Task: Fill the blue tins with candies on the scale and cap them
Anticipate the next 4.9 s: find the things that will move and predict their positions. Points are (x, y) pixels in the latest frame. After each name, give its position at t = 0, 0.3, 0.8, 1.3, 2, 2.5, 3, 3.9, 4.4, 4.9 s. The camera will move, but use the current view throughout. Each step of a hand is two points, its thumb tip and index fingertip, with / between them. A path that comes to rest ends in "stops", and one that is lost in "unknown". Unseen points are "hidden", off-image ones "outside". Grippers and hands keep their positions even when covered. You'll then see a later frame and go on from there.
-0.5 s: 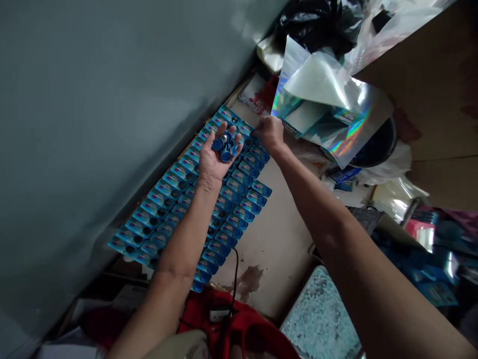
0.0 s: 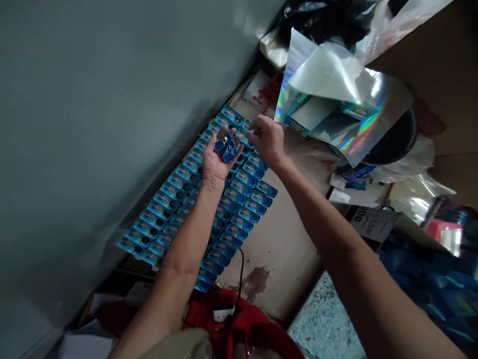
handful of small blue tins: (226, 148) (227, 152) (222, 147) (228, 171) (224, 169) (221, 182) (216, 177) (215, 195) (208, 198) (214, 206)
small blue tin: (256, 132) (246, 152) hidden hidden hidden hidden hidden hidden hidden hidden
left hand: (212, 134)/(222, 123) (216, 137)/(225, 128) (211, 133)/(222, 123) (221, 155)/(230, 148) (216, 151)/(228, 146) (215, 166)/(225, 158) (209, 160)/(220, 154) (212, 178)/(223, 172) (198, 180)/(209, 171) (208, 191)/(216, 180)
right hand: (244, 137)/(243, 134) (247, 151)/(242, 151) (244, 128)/(257, 130) (238, 165)/(232, 164) (244, 145)/(248, 140) (237, 175)/(233, 174) (239, 149)/(243, 147) (239, 166)/(235, 165) (236, 166)/(235, 162) (223, 198)/(216, 198)

